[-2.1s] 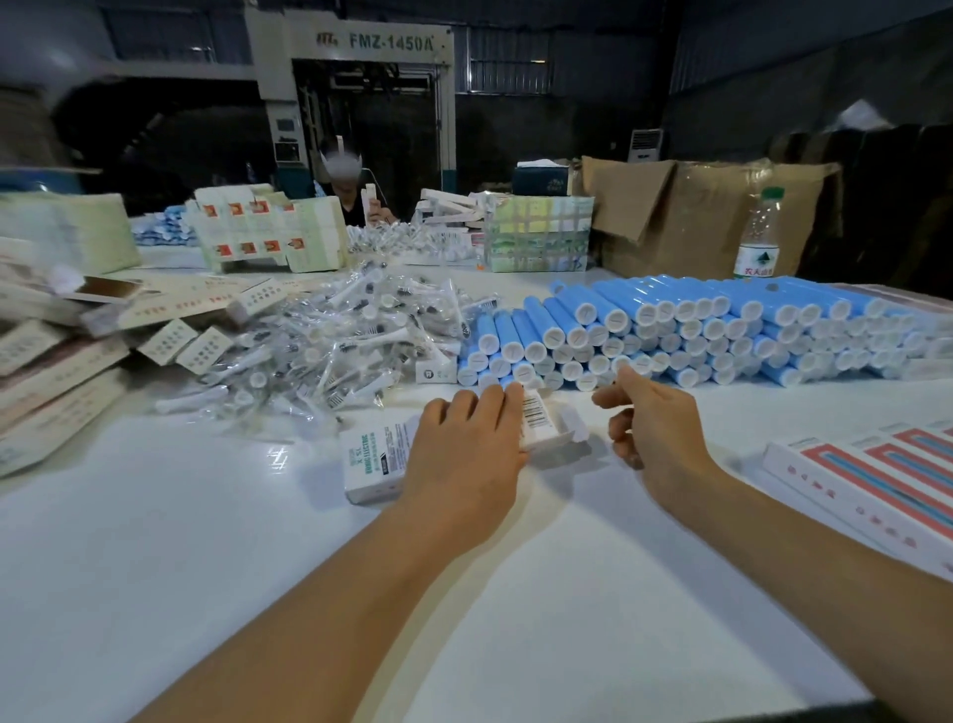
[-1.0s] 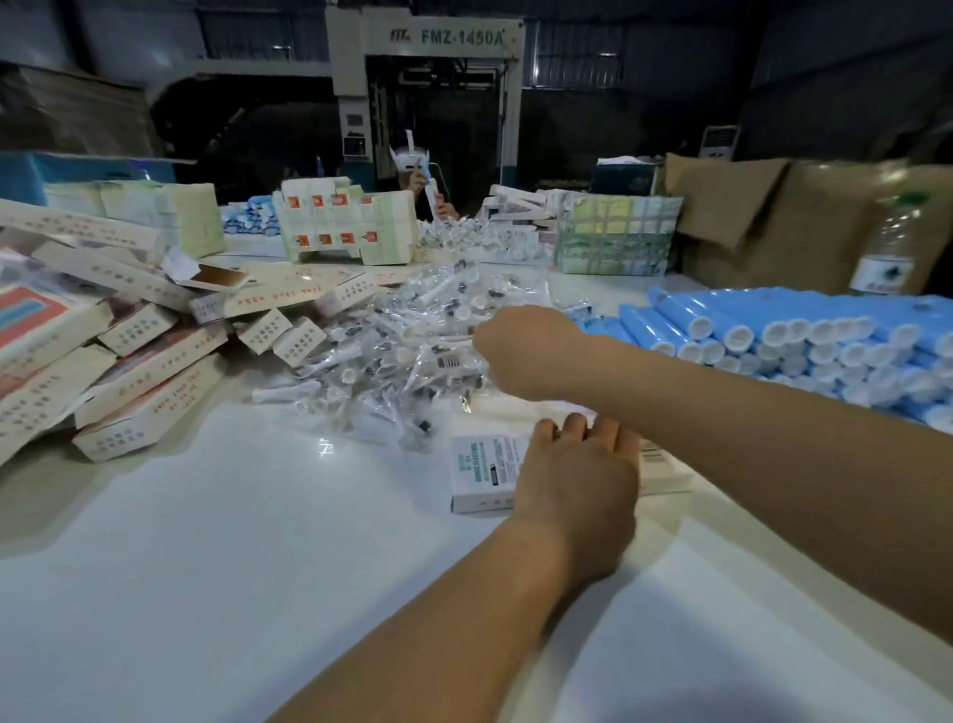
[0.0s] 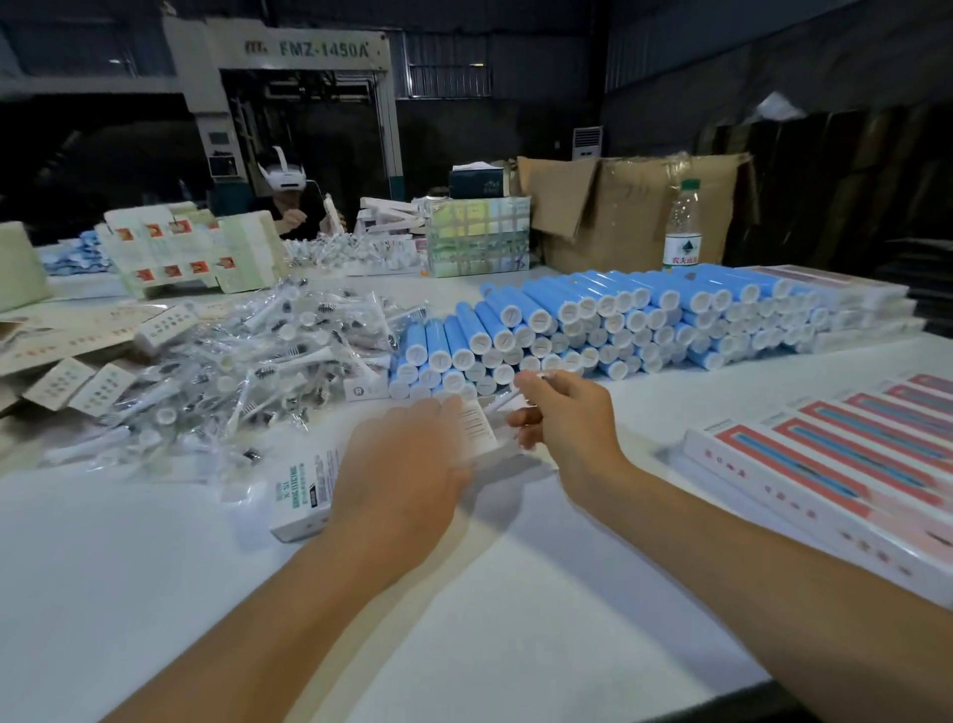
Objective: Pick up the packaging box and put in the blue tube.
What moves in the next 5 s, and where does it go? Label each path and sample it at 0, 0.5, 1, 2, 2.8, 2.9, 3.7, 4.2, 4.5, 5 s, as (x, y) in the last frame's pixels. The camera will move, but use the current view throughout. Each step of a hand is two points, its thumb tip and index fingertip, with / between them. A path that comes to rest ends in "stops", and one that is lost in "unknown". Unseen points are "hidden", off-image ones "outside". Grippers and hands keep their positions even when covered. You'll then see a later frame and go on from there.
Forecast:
white and red toothbrush box: (384, 468) (377, 462) (366, 456) (379, 479) (389, 475) (388, 477) (389, 462) (389, 465) (394, 465) (385, 472)
left hand: (470, 444)/(454, 368) (458, 436)/(440, 365) (441, 419)/(413, 350) (453, 439)/(445, 369) (455, 501)/(441, 420) (459, 506)/(442, 421) (465, 445)/(436, 392) (450, 472)/(436, 404) (462, 476)/(439, 401) (449, 449)/(444, 400)
right hand: (516, 378)/(519, 397) (483, 374)/(465, 397) (480, 405)/(472, 423) (474, 421)/(456, 426) (472, 405)/(463, 423) (469, 406)/(456, 420) (488, 404)/(454, 406) (488, 415)/(448, 419) (482, 397)/(455, 412) (480, 405)/(468, 434)

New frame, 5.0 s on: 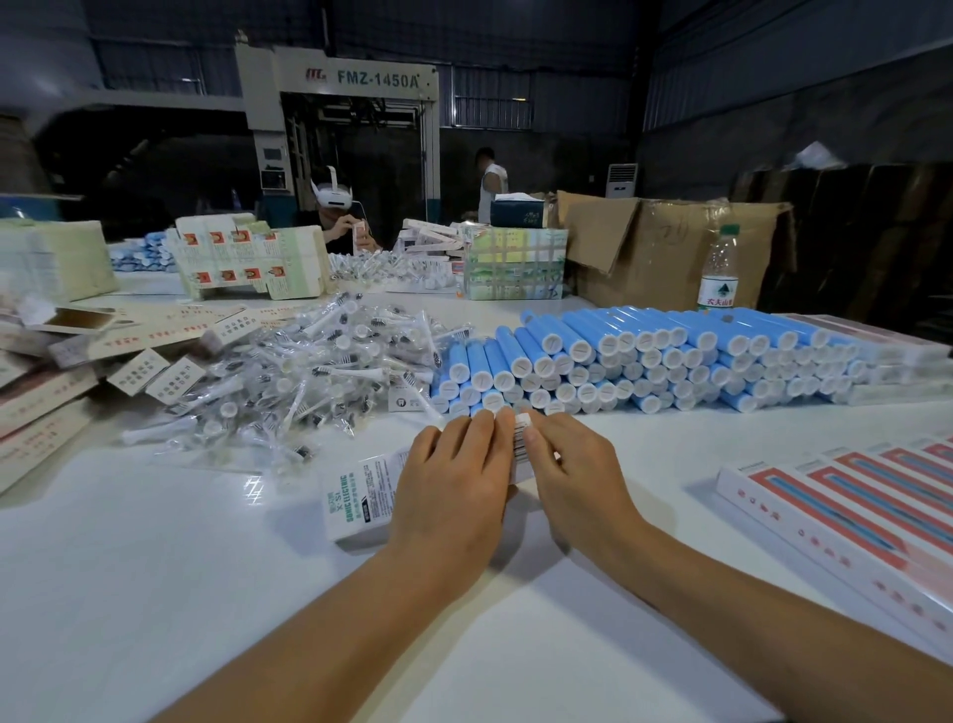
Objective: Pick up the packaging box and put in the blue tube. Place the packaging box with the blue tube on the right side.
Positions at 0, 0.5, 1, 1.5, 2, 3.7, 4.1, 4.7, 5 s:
white and red toothbrush box: (432, 480) (417, 472) (415, 473) (413, 473) (438, 431) (758, 530) stops
left hand: (494, 464)/(491, 417) (480, 492)/(459, 414) (483, 493)/(457, 413) (501, 445)/(470, 368) (384, 373)/(422, 373) (477, 461)/(486, 470) unknown
right hand: (526, 426)/(513, 451) (512, 429)/(514, 434) (512, 428)/(518, 442) (521, 422)/(517, 438) (447, 487)/(452, 401) (497, 451)/(490, 455) (514, 521)/(503, 512) (497, 486)/(476, 485) (476, 489)/(456, 484)

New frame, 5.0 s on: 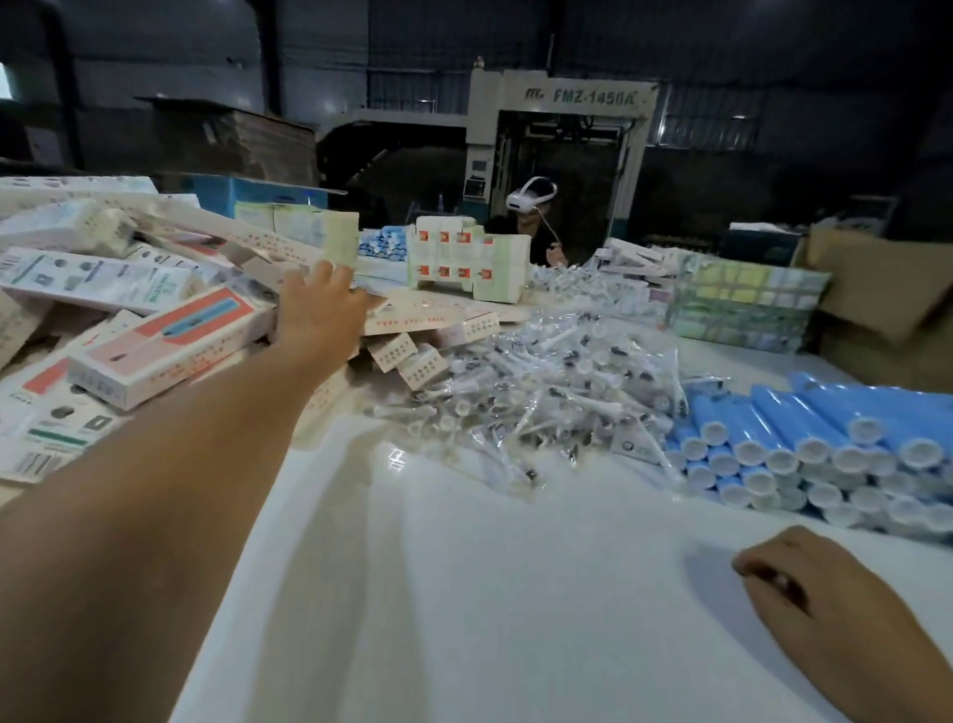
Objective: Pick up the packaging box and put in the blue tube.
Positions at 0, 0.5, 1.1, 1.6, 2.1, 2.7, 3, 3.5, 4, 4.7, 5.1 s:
white and red toothbrush box: (343, 301) (533, 432) (674, 541) (713, 570) (654, 562) (655, 556) (641, 541) (634, 526) (630, 520) (665, 560) (662, 561)
blue tube with white end: hidden hidden hidden hidden hidden (820, 430) (879, 387) (893, 511) hidden hidden hidden
left hand: (345, 329)/(356, 290) (662, 429)/(673, 457) outside/(915, 715) (832, 676)/(795, 508) (807, 606)/(756, 514) (788, 591)/(748, 504) (786, 581)/(736, 482) (783, 565)/(727, 466) (779, 549)/(716, 457) (777, 602)/(722, 521) (766, 586)/(730, 538)
right hand: (743, 596)/(731, 586) (755, 558)/(751, 599) (802, 577)/(819, 599) (843, 598)/(799, 577) (857, 363)/(853, 368) (816, 383)/(818, 371) (835, 359)/(891, 376) (931, 498)/outside (886, 511)/(867, 515) (683, 404)/(669, 412) (572, 382)/(556, 384)

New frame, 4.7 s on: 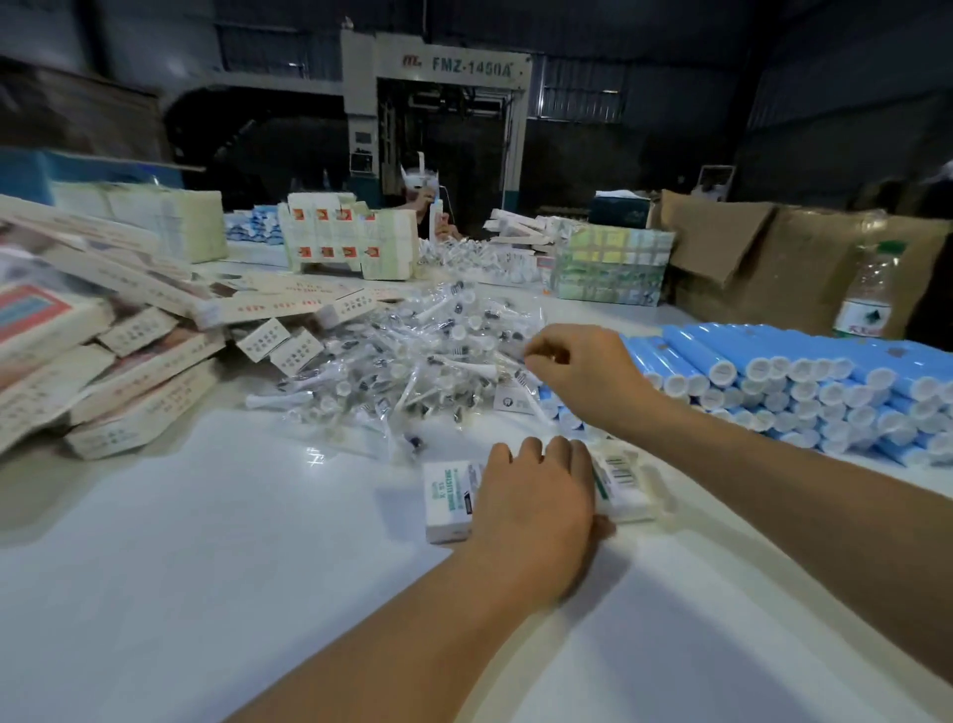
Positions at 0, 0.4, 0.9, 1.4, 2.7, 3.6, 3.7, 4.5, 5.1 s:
white and red toothbrush box: (536, 495) (527, 493) (518, 473) (531, 468) (534, 468) (554, 475) (553, 474) (541, 471) (547, 467)
white brush head in clear wrapper: hidden (408, 333) (649, 356) (671, 418) hidden hidden hidden hidden hidden
left hand: (612, 507)/(570, 450) (604, 496)/(579, 463) (604, 474)/(563, 413) (622, 471)/(567, 400) (609, 499)/(563, 420) (624, 487)/(579, 408) (636, 489)/(575, 423) (619, 497)/(570, 425) (642, 485)/(579, 417)
right hand: (532, 354)/(521, 363) (442, 348)/(429, 351) (671, 324)/(683, 307) (690, 410)/(701, 413) (640, 434)/(656, 386) (645, 426)/(621, 430) (627, 446)/(625, 430) (650, 443)/(607, 433) (654, 439)/(633, 421)

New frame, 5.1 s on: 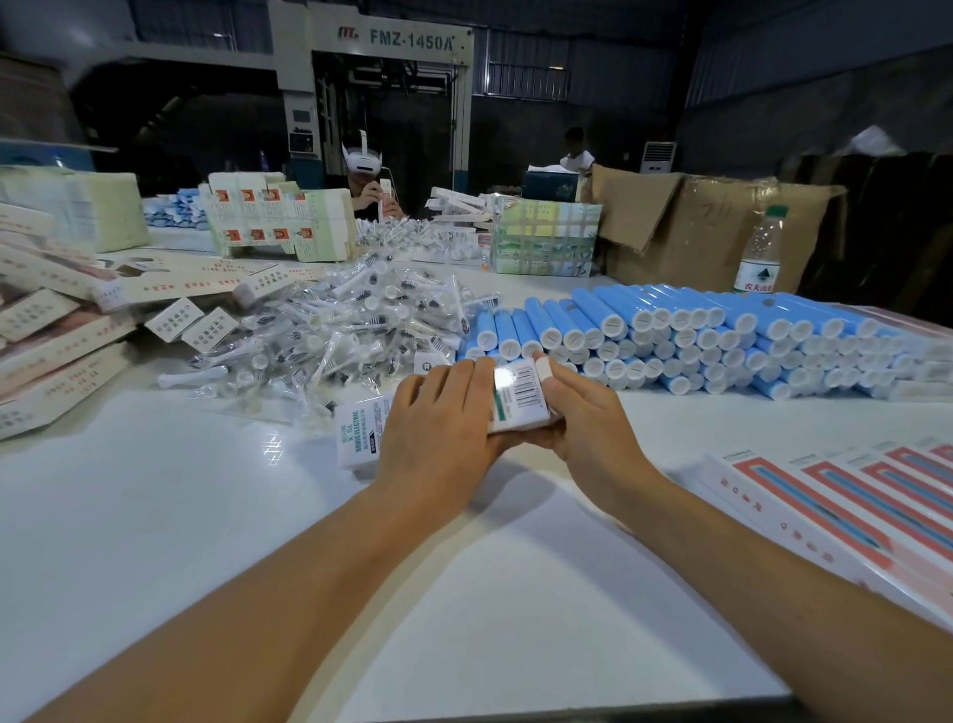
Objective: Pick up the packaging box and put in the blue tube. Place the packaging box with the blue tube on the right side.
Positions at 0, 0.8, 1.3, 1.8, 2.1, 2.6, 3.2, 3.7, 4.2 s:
white and red toothbrush box: (444, 414) (433, 422) (442, 436) (428, 424) (427, 425) (422, 380) (624, 427) (913, 527) (825, 481)
left hand: (525, 423)/(473, 369) (502, 435)/(455, 366) (509, 448)/(471, 377) (497, 438)/(454, 365) (509, 425)/(469, 350) (383, 306)/(431, 318) (419, 338)/(451, 360) (429, 365)/(459, 378) (503, 442)/(507, 458)
right hand: (539, 383)/(515, 367) (529, 387)/(528, 393) (533, 387)/(532, 384) (529, 385)/(526, 395) (530, 391)/(527, 406) (478, 412)/(483, 350) (574, 451)/(559, 384) (877, 544)/(867, 492) (534, 403)/(541, 420)

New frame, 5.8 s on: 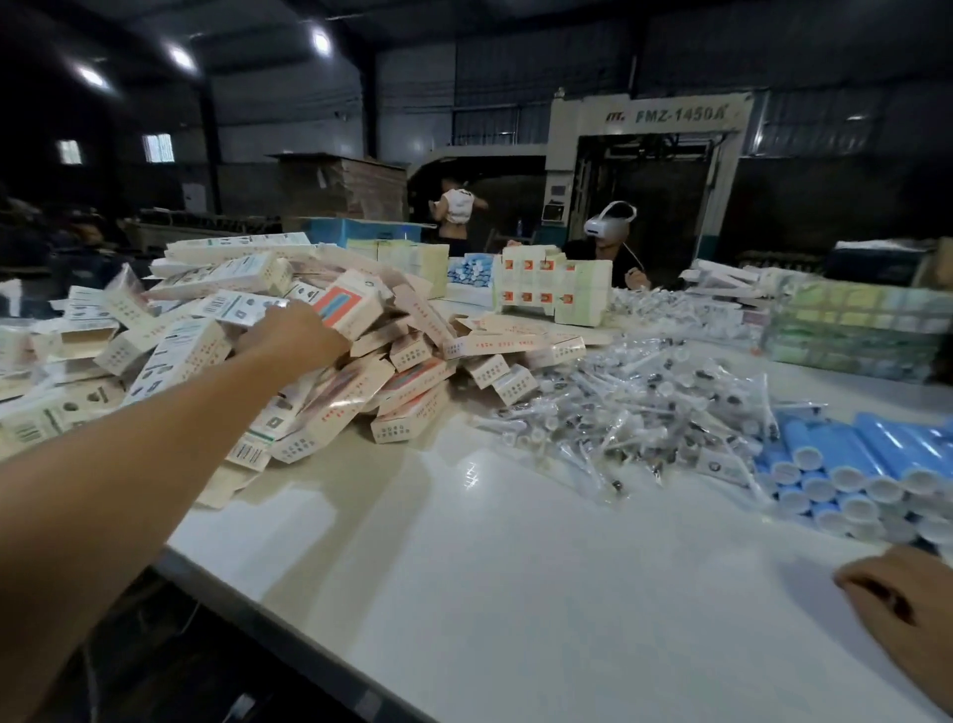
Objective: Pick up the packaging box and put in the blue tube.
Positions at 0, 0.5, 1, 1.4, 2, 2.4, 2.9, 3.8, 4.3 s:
white and red toothbrush box: hidden (760, 489) (788, 576) (766, 571) (765, 579) (756, 564) (789, 573) (782, 595) (781, 591)

